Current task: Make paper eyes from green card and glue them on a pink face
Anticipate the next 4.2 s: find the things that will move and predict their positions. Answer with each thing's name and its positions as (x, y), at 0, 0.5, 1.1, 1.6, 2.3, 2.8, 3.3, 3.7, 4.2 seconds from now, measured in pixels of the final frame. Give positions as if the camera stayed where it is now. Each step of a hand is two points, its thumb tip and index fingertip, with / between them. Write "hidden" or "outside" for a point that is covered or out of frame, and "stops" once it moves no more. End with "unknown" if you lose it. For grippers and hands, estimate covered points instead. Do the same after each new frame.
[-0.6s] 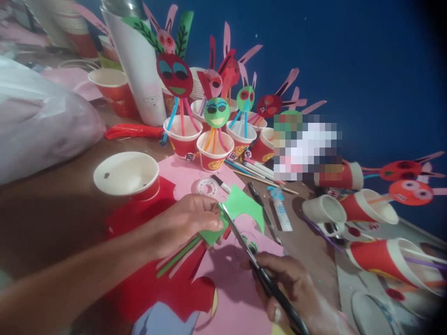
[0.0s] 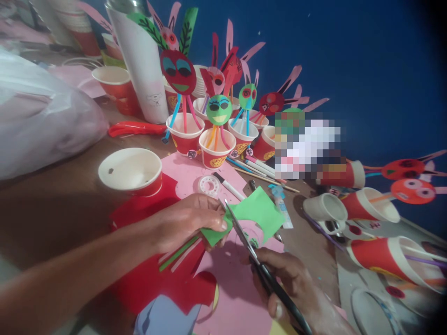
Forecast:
black-handled scissors: (256, 262) (255, 259) (259, 250) (305, 244) (275, 269) (264, 263) stops
small green card piece: hidden hidden (220, 230) (256, 262) (243, 245) (236, 236) stops
left hand: (226, 226)/(226, 237) (225, 226)/(223, 235) (233, 229)/(218, 231) (276, 261)/(243, 263) (255, 235)/(243, 241) (246, 228)/(234, 231) (246, 232)/(235, 235) stops
right hand: (267, 315)/(238, 268) (264, 312)/(239, 272) (263, 297)/(244, 262) (269, 266)/(275, 233) (281, 309)/(260, 274) (276, 309)/(248, 268) (274, 309)/(249, 273) (269, 308)/(249, 275) (266, 309)/(246, 273)

